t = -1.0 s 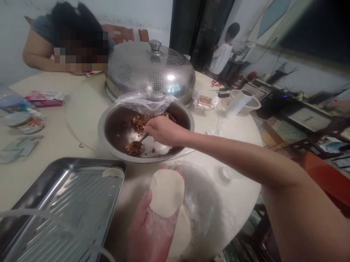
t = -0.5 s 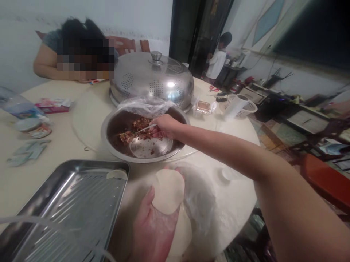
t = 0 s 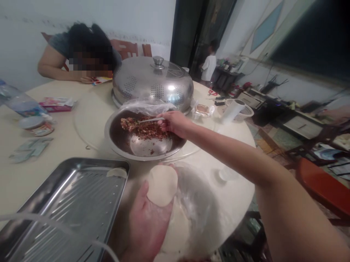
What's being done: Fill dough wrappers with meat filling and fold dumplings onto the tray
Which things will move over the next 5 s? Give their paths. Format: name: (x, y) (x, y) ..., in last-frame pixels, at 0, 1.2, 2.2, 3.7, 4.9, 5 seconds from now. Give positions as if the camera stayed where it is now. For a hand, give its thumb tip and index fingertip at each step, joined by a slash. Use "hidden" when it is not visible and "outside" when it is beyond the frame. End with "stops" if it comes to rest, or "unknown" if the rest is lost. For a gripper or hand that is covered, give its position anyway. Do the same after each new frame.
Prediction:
round dough dumpling wrapper: (162, 185) (163, 180) (162, 178) (172, 180) (174, 182) (174, 182)
metal spoon: (147, 122) (186, 189) (196, 179) (197, 179) (193, 180) (193, 180)
left hand: (149, 177)/(160, 164) (150, 175)/(163, 163) (147, 174)/(160, 161) (155, 173)/(172, 164) (157, 173)/(175, 166) (157, 173)/(174, 166)
right hand: (161, 116)/(158, 117) (208, 210)/(197, 208) (227, 186)/(215, 186) (226, 176)/(220, 183) (218, 180)/(212, 184) (217, 181)/(210, 184)

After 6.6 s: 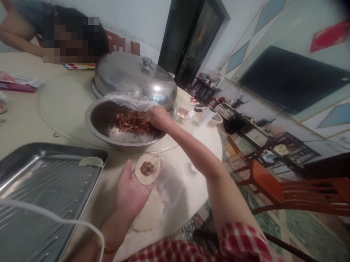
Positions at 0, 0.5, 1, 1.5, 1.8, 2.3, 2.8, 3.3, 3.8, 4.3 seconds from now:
round dough dumpling wrapper: (148, 169) (149, 168) (173, 181) (172, 185) (170, 189) (162, 182) (163, 184) (167, 182) (171, 185) (167, 197)
metal spoon: (160, 132) (154, 121) stops
left hand: (133, 163)/(147, 153) (132, 162)/(149, 155) (162, 168)/(175, 164) (160, 173)/(173, 165) (155, 176)/(169, 165) (144, 171)/(163, 162) (147, 173)/(165, 164) (150, 171)/(166, 163) (156, 173)/(170, 164) (154, 176)/(173, 172)
right hand: (148, 113)/(152, 119) (196, 122)/(190, 120) (204, 160)/(199, 159) (220, 171)/(203, 159) (184, 190)/(174, 173) (172, 213)/(168, 186) (162, 237)/(156, 204) (203, 157)/(198, 158) (207, 162)/(197, 155) (165, 189)/(158, 177)

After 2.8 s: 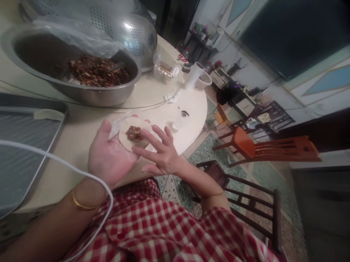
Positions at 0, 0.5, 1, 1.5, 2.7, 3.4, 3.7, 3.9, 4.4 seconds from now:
round dough dumpling wrapper: (133, 134) (138, 133) (143, 136) (137, 144) (127, 132) (129, 136) (126, 136) (125, 135) (131, 139)
left hand: (109, 121)/(135, 116) (114, 120)/(137, 116) (123, 123)/(141, 117) (121, 125)/(143, 122) (101, 118)/(133, 114) (94, 119)/(127, 116) (90, 118)/(123, 116) (89, 117)/(122, 115) (107, 122)/(132, 120)
right hand: (134, 174)/(128, 152) (183, 115)/(180, 119) (183, 116)/(175, 112) (133, 137)/(129, 129) (123, 170)/(121, 144) (148, 153)/(138, 151) (150, 146)/(138, 150) (149, 150)/(141, 140) (142, 152)/(134, 152)

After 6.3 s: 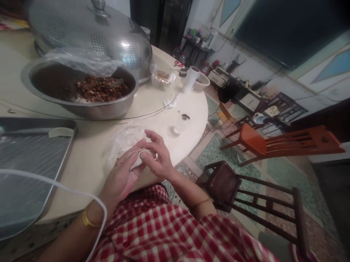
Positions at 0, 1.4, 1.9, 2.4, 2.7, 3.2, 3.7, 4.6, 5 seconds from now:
round dough dumpling wrapper: (137, 158) (127, 163) (130, 164) (129, 163) (126, 164) (126, 164) (124, 164) (123, 159) (123, 157)
left hand: (140, 149)/(143, 142) (127, 161)/(129, 159) (127, 160)/(129, 163) (126, 162)/(126, 166) (123, 163)/(124, 166) (120, 160)/(124, 165) (120, 161)/(121, 164) (122, 160)/(121, 154) (122, 161)/(118, 156)
right hand: (140, 155)/(139, 148) (134, 161)/(126, 161) (132, 163)/(132, 161) (137, 158)/(131, 155) (132, 164)/(123, 160) (132, 158)/(127, 158) (129, 163)/(122, 162) (134, 158)/(126, 155) (134, 157)/(125, 152)

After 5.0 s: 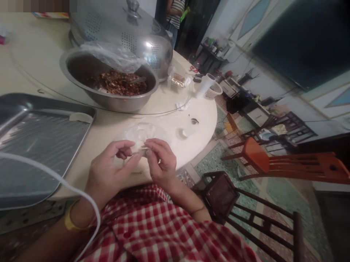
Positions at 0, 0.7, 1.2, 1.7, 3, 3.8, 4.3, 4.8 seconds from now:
round dough dumpling wrapper: (138, 149) (141, 153) (138, 151) (156, 149) (150, 152) (152, 150) stops
left hand: (136, 153)/(133, 148) (136, 153)/(135, 153) (140, 155)/(137, 139) (149, 145)/(151, 146) (150, 152)/(148, 151) (151, 148)/(153, 145) (155, 153)/(154, 149) (155, 152)/(153, 149)
right hand: (149, 151)/(143, 145) (151, 153)/(144, 147) (150, 152)/(143, 144) (166, 146)/(157, 132) (160, 149)/(155, 152) (163, 153)/(160, 150) (165, 148)/(161, 151) (164, 152)/(158, 153)

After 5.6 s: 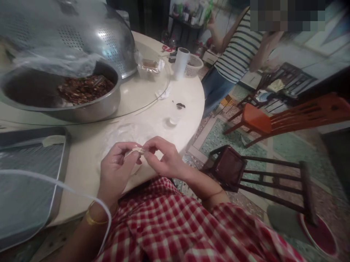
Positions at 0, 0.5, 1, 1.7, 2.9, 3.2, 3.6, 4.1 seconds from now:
round dough dumpling wrapper: (136, 153) (139, 154) (142, 154) (142, 154) hidden hidden hidden (153, 161)
left hand: (138, 150)/(135, 149) (141, 152)/(139, 151) (144, 152)/(142, 150) (144, 153)/(141, 152) (157, 167)/(160, 165) (162, 168)/(157, 170) (161, 166)/(162, 164) (155, 161)/(158, 159)
right hand: (144, 152)/(141, 152) (145, 153)/(145, 155) (147, 152)/(145, 153) (146, 154)/(142, 154) (156, 136)/(137, 138) (156, 137)/(139, 139) (158, 137)/(140, 137) (159, 137)/(141, 136)

